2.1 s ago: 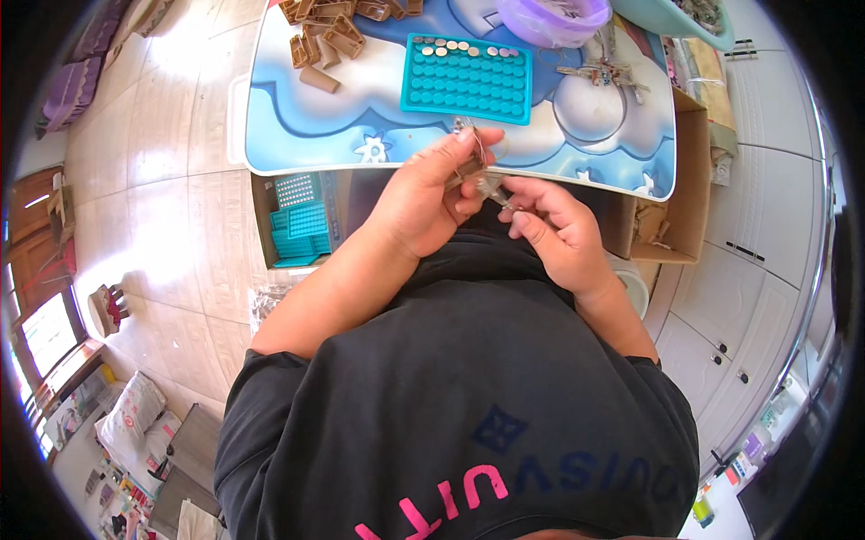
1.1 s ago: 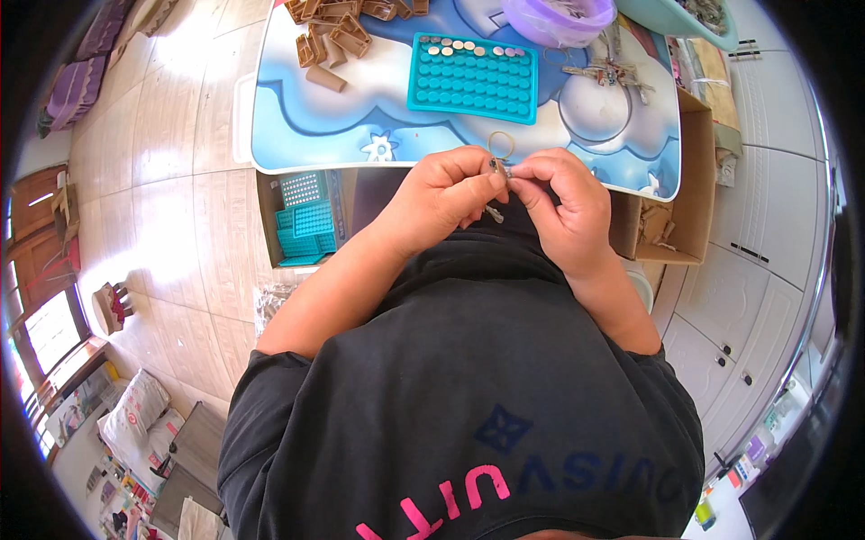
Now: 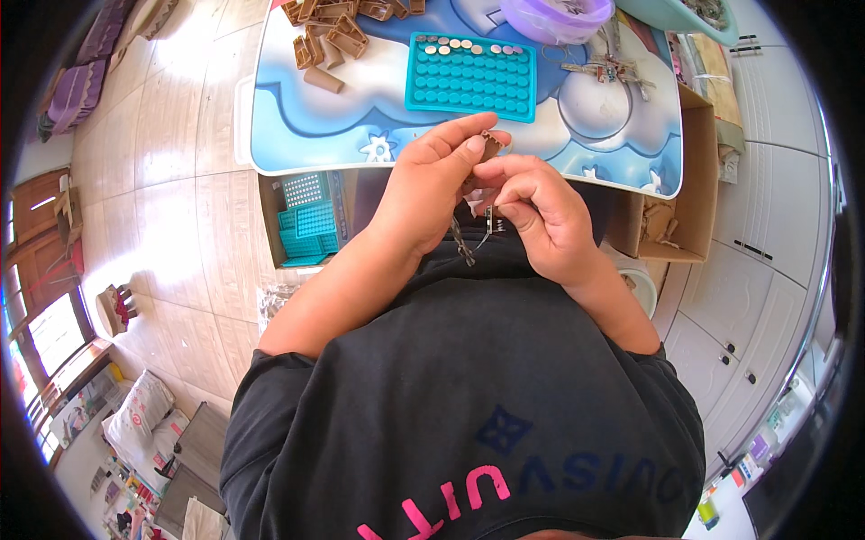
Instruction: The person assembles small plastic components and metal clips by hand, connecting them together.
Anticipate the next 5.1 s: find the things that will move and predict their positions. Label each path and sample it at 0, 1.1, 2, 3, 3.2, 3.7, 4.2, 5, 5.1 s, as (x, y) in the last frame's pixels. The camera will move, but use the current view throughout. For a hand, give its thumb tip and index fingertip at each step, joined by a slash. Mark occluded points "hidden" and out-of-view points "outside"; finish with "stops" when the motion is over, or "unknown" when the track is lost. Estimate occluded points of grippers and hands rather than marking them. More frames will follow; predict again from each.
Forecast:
brown plastic casing half: (484, 148) (502, 178) (485, 170) (473, 141) (463, 137) (472, 143) (466, 148) (446, 135) (445, 134)
coiled wire light string with metal clip: (462, 244) (480, 242) (474, 229) (469, 208) (475, 211) (468, 201) (471, 200) (449, 182) (447, 181)
silver button battery: (477, 50) (477, 50) (477, 50) (477, 50) (477, 50) (477, 50) (477, 50) (456, 85) (442, 109)
left hand: (478, 138)/(490, 120) (488, 153)/(513, 138) (480, 145)/(488, 135) (468, 126)/(451, 105) (457, 123)/(444, 103) (462, 128)/(458, 109) (451, 127)/(466, 114) (429, 114)/(444, 106) (429, 114)/(444, 105)
right hand: (499, 202)/(504, 199) (522, 158)/(535, 155) (496, 168)/(514, 135) (472, 185)/(495, 147) (494, 179)/(508, 152) (484, 185)/(485, 168) (482, 161)/(480, 144) (473, 89)/(479, 82) (461, 115)/(467, 106)

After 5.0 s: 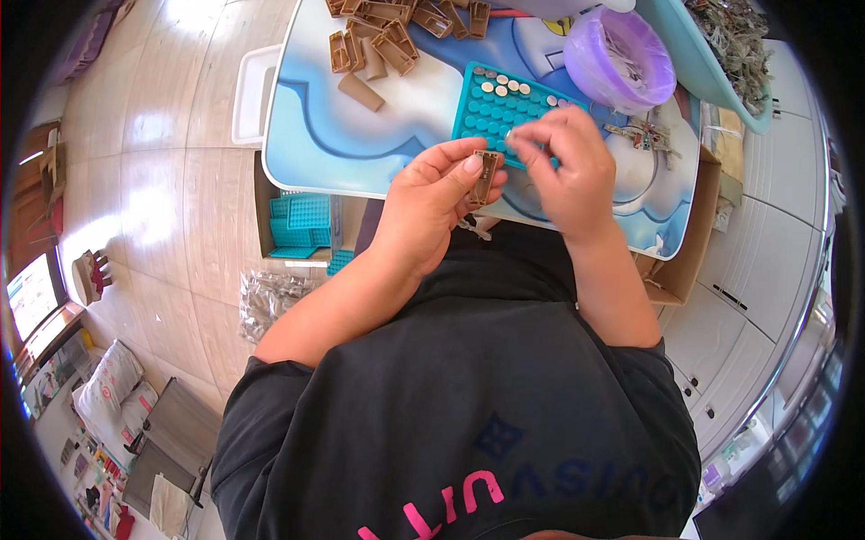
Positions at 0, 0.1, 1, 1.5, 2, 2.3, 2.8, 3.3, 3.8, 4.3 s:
brown plastic casing half: (482, 178) (482, 178) (484, 175) (484, 174) (483, 174) (481, 177) (469, 187) (462, 189) (501, 202) (506, 212)
coiled wire light string with metal clip: (477, 227) (477, 226) (480, 224) (479, 227) (478, 227) (478, 227) (471, 243) (472, 248) (495, 262) (504, 263)
brown plastic casing cover: (401, 39) (401, 39) (401, 39) (401, 39) (401, 39) (401, 39) (401, 39) (404, 41) (601, 172) (580, 167)
silver button battery: (510, 136) (491, 160) (486, 166) (487, 166) (486, 166) hidden hidden hidden hidden hidden
silver button battery: (524, 89) (524, 89) (494, 151) (488, 160) (488, 159) hidden hidden hidden hidden hidden
silver button battery: (514, 85) (514, 85) (514, 85) (514, 85) (501, 126) (486, 157) hidden hidden hidden hidden
left hand: (471, 155)/(483, 144) (471, 155)/(484, 144) (472, 152)/(485, 143) (475, 152)/(485, 143) (472, 151)/(484, 142) (471, 153)/(482, 146) (466, 157)/(478, 154) (454, 163)/(469, 157) (500, 176)/(514, 169) (508, 186)/(516, 177)
right hand: (521, 139)/(530, 135) (504, 165)/(514, 159) (504, 158)/(515, 151) (521, 139)/(519, 125) (514, 131)/(522, 126) (499, 165)/(506, 159) (494, 112)/(501, 104) (421, 38)/(432, 32) (607, 184)/(612, 179) (568, 188)/(601, 149)

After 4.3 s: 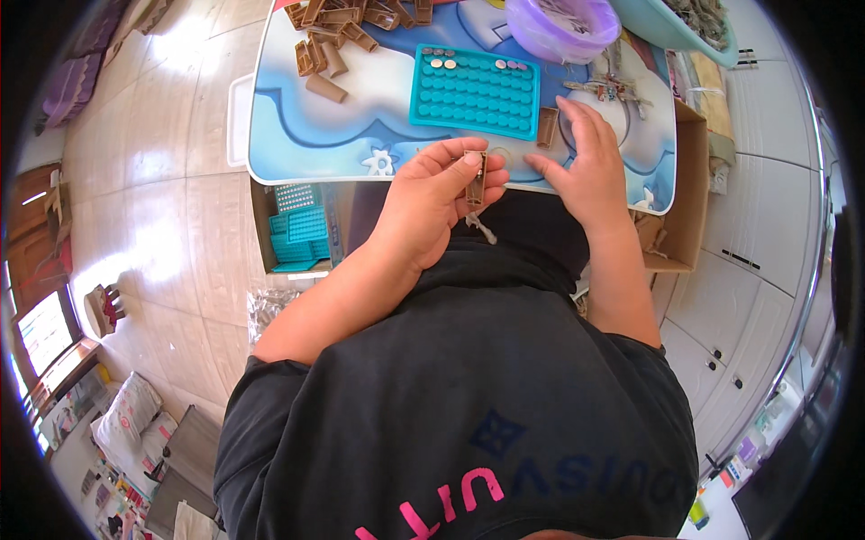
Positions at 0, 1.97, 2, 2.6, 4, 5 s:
brown plastic casing half: (476, 178) (489, 189) (489, 189) (507, 194) (484, 177) (486, 181)
coiled wire light string with metal clip: (482, 229) (475, 239) (474, 240) hidden (465, 236) (484, 234)
brown plastic casing cover: (546, 127) (497, 189) (498, 189) (513, 190) (490, 175) (487, 180)
left hand: (471, 151)/(482, 144) (473, 153)/(504, 161) (474, 155)/(504, 161) (515, 207)/(495, 136) (482, 155)/(505, 146) (475, 155)/(501, 148)
right hand: (539, 150)/(563, 104) (486, 218)/(507, 141) (487, 217)/(508, 141) (516, 202)/(522, 161) (577, 22)/(578, 20) (524, 179)/(534, 169)

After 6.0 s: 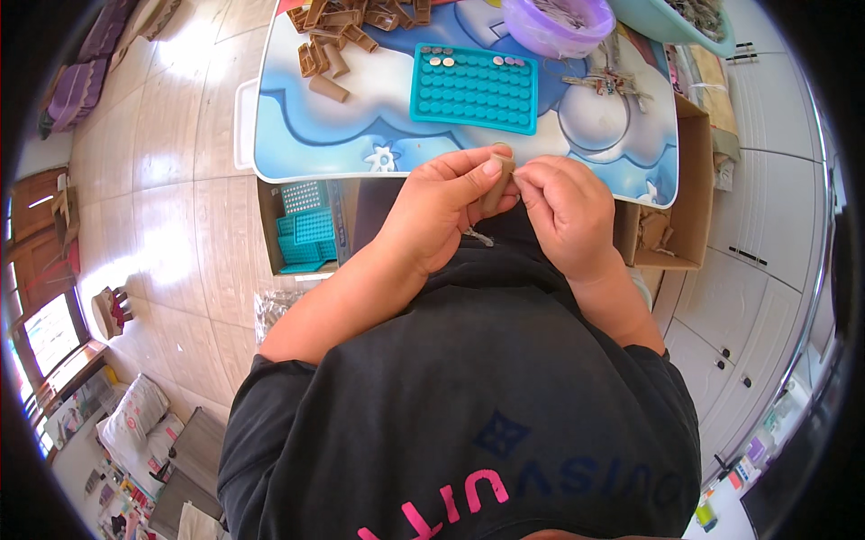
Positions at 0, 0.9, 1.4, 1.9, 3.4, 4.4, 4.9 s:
brown plastic casing half: (495, 184) (511, 180) (725, 218) hidden hidden hidden hidden
coiled wire light string with metal clip: (480, 238) (469, 249) (691, 195) hidden hidden hidden hidden
brown plastic casing cover: (497, 182) (515, 177) (725, 217) hidden hidden hidden hidden
brown plastic casing half: (335, 61) (335, 61) (350, 54) (362, 49) (550, 129) (579, 123) (578, 143)
coiled wire light string with metal clip: hidden hidden hidden hidden (622, 143) (645, 187) (589, 210)
left hand: (493, 160)/(509, 155) (503, 176)/(513, 167) (325, 69)/(336, 48) (332, 63)/(349, 46) (584, 130)/(564, 107) (609, 127)/(586, 111) (609, 144)/(603, 145)
right hand: (521, 183)/(528, 173) (520, 188)/(521, 157) (748, 224)/(732, 217) (697, 180)/(699, 177) (667, 131)/(652, 119) (672, 156)/(649, 126) (623, 176)/(624, 125)

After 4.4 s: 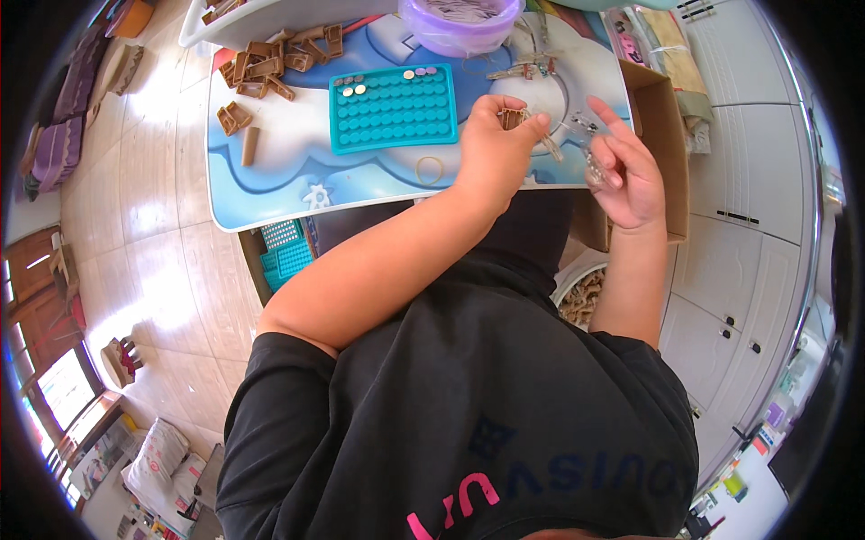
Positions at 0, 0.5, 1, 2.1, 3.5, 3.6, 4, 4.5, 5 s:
silver button battery: (408, 74) (408, 74) (408, 74) (408, 74) (408, 74) (408, 74) (408, 74) (410, 76) (363, 147)
brown plastic casing half: (511, 119) (502, 142) (426, 179) (433, 212) (398, 184) (400, 185) (400, 188) (371, 181) (363, 170)
coiled wire light string with metal clip: (595, 170) (528, 209) (450, 222) (403, 268) (421, 229) (420, 230) (410, 231) (398, 232) (395, 210)
coiled wire light string with metal clip: (546, 139) (531, 124) stops
left hand: (543, 115)/(519, 104) (535, 136)/(533, 137) (461, 164)/(461, 168) (421, 172)/(456, 169) (390, 163)/(406, 148) (389, 162)/(407, 147) (395, 166)/(412, 152) (362, 160)/(385, 146) (355, 155)/(380, 144)
right hand: (617, 131)/(590, 104) (556, 166)/(557, 110) (496, 180)/(495, 160) (453, 192)/(459, 183) (443, 221)/(453, 196) (443, 222)/(447, 195) (424, 223)/(418, 207) (427, 85)/(426, 78) (381, 153)/(387, 142)

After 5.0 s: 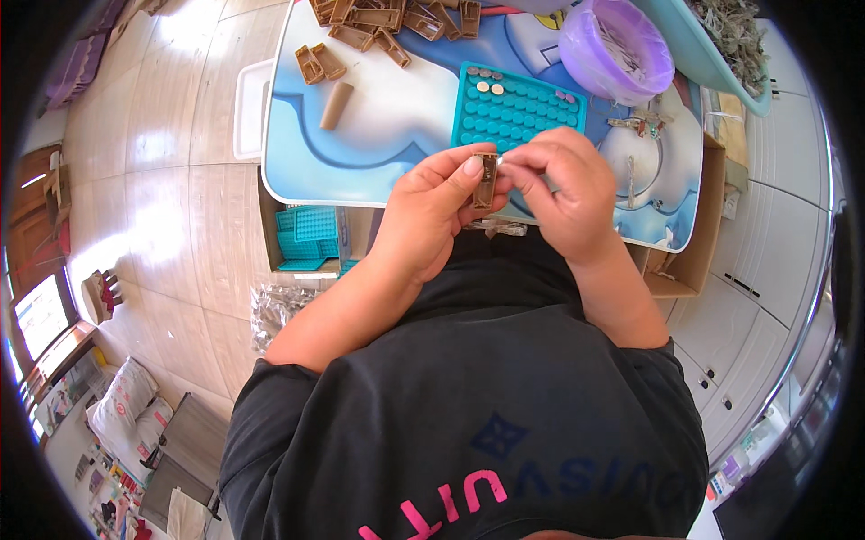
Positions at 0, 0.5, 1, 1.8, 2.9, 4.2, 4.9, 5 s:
silver button battery: (500, 161) (487, 165) (485, 164) (483, 164) hidden hidden hidden hidden
silver button battery: (497, 89) (497, 89) (498, 87) (484, 157) hidden hidden hidden hidden
silver button battery: (482, 86) (482, 86) (482, 86) (482, 86) (477, 158) hidden hidden hidden
brown plastic casing half: (484, 181) (484, 180) (482, 177) (480, 175) (477, 181) (416, 176) (411, 177) (425, 181)
coiled wire light string with metal clip: (496, 228) (500, 227) (501, 227) (501, 224) (501, 228) (443, 229) (444, 231) (460, 233)
brown plastic casing cover: (328, 61) (328, 61) (328, 61) (328, 61) (328, 61) (328, 61) (362, 36) (473, 33)
left hand: (471, 157)/(492, 150) (472, 156)/(491, 147) (470, 150)/(489, 143) (469, 149)/(487, 142) (475, 152)/(492, 148) (413, 161)/(429, 147) (399, 153)/(419, 144) (414, 151)/(433, 145)
right hand: (507, 169)/(522, 162) (496, 172)/(508, 168) (509, 93)/(509, 82) (514, 104)/(517, 95) (493, 167)/(500, 160) (447, 166)/(432, 160) (376, 47)/(377, 32) (514, 38)/(488, 34)

